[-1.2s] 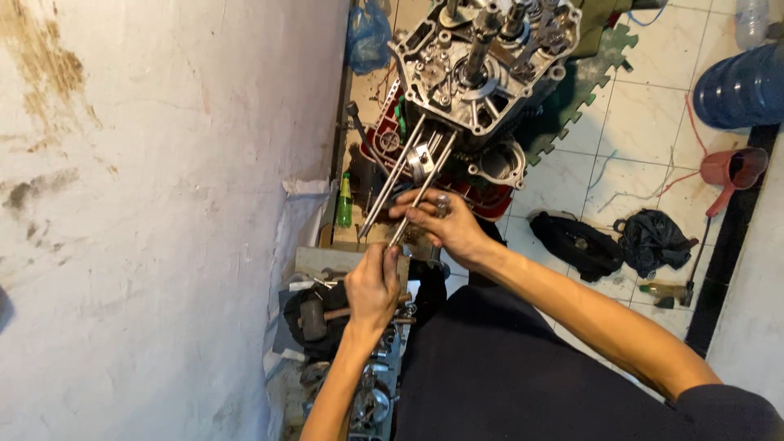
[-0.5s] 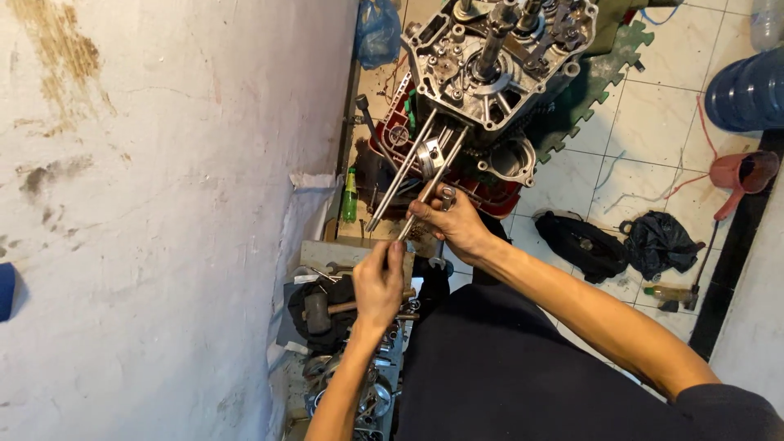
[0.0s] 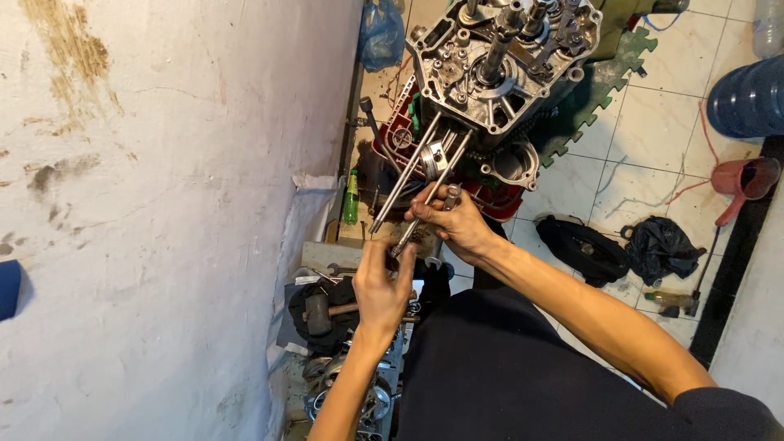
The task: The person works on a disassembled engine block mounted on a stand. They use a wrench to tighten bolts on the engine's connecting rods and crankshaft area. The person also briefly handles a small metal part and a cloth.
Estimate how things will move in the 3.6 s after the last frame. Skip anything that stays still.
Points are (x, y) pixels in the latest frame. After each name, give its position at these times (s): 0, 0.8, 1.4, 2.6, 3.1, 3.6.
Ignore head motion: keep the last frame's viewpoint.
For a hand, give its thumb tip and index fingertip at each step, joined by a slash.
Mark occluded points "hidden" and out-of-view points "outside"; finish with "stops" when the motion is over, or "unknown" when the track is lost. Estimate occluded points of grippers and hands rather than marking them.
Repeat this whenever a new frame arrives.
left hand: (410, 247)/(399, 241) (410, 251)/(389, 249) (386, 244)/(410, 273) (378, 247)/(399, 275) (401, 251)/(395, 245) (407, 254)/(398, 247)

